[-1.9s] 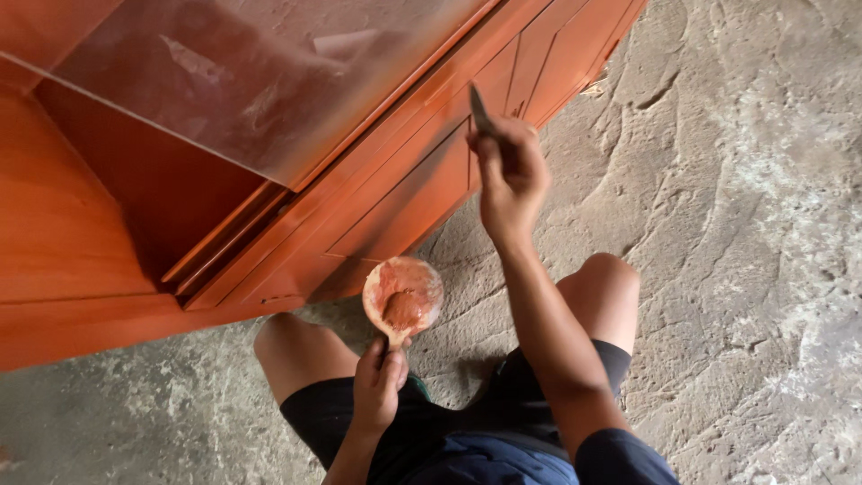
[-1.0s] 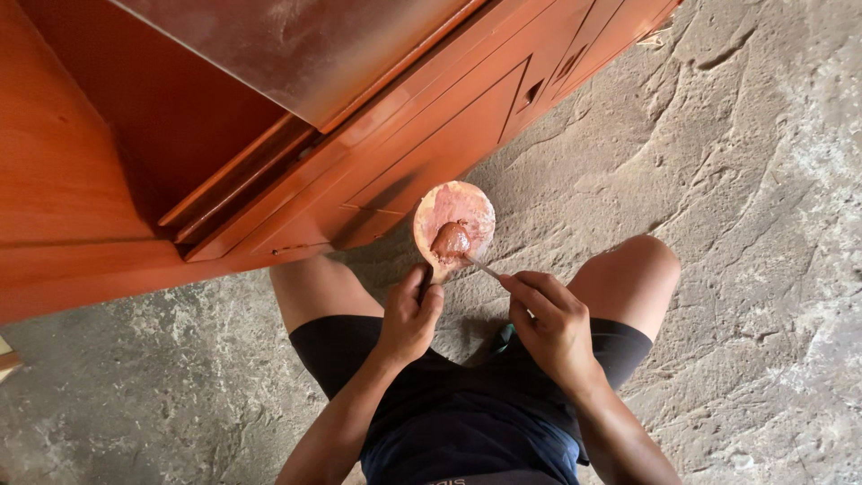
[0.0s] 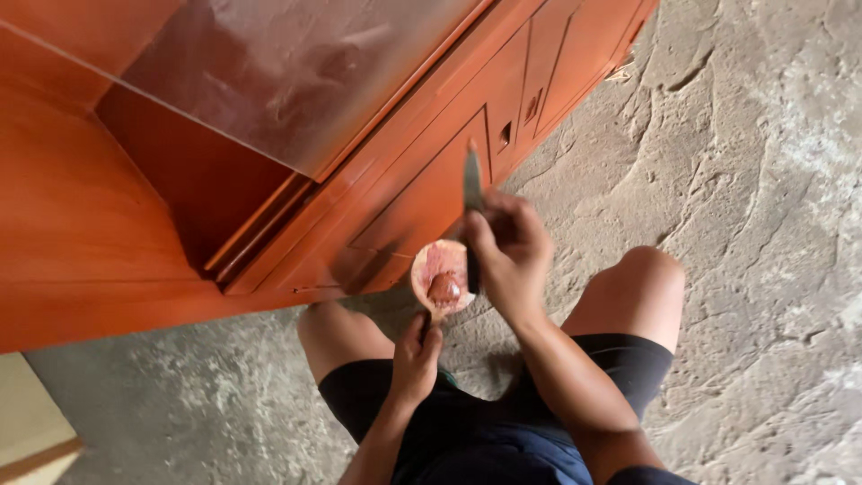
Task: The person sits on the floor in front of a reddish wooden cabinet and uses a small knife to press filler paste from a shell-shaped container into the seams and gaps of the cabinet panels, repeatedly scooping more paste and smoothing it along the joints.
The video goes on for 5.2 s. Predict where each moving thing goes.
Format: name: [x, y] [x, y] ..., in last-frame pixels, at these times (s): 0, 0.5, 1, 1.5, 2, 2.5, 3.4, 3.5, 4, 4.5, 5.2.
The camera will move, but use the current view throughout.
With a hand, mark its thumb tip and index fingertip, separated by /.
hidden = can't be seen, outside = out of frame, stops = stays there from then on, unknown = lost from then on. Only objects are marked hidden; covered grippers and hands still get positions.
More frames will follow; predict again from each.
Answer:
small knife with dark handle: [473, 209] [440, 165] [419, 158] [415, 160] [435, 162] [437, 167] [411, 167] [398, 168] [424, 163] [439, 163] [428, 151]
round paddle-shaped filler paste holder: [442, 280] [423, 290] [419, 295] [414, 300] [420, 296] [421, 297] [412, 304] [411, 307] [414, 303] stops
left hand: [440, 322]/[445, 315] [421, 331]/[428, 328] [420, 336]/[428, 329] stops
right hand: [476, 215]/[483, 204] [444, 162]/[444, 137] [414, 175]/[423, 143] [413, 183]/[423, 150] [429, 178]/[439, 150] [435, 181]/[439, 153] [405, 194]/[417, 158] [394, 197]/[408, 161] [419, 184]/[429, 157] [435, 181]/[444, 152] [415, 173]/[427, 142]

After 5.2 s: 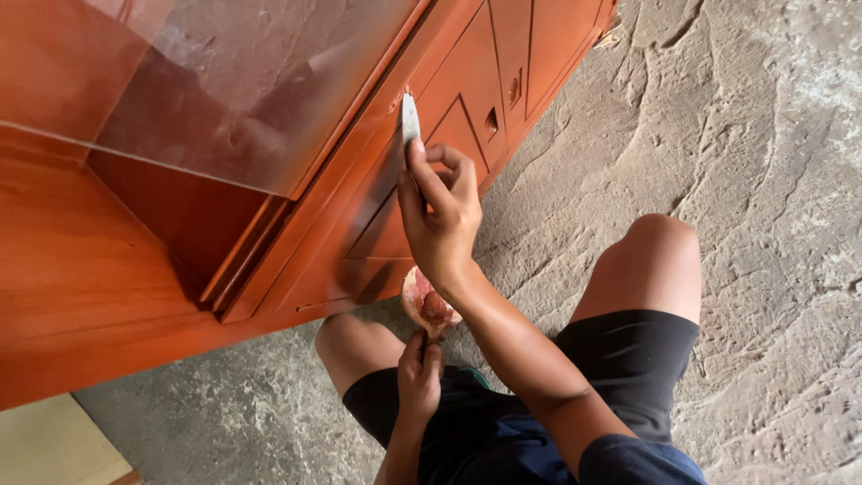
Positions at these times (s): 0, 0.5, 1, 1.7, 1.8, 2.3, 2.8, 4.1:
small knife with dark handle: [412, 151] [399, 159] [396, 170] [420, 153] [412, 153] [414, 156] [408, 166] [435, 138]
right hand: [404, 174]/[409, 142] [390, 189]/[396, 156] [395, 198]/[399, 169] [416, 179]/[419, 153] [411, 178]/[416, 151] [415, 184]/[418, 150] [423, 195]/[415, 167] [441, 148]/[434, 125]

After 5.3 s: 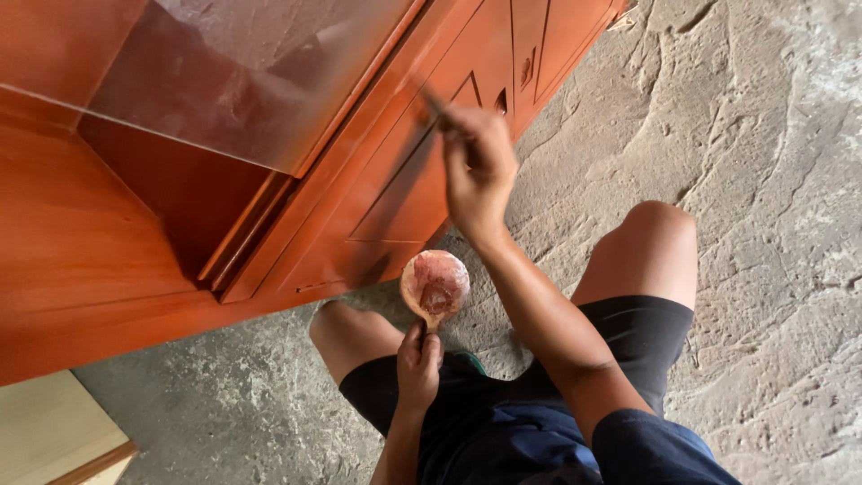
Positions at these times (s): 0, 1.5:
small knife with dark handle: [442, 113] [518, 284]
round paddle-shaped filler paste holder: [434, 287] [479, 243]
left hand: [436, 330]/[445, 318] [474, 301]/[473, 299]
right hand: [450, 121]/[448, 102] [539, 302]/[522, 280]

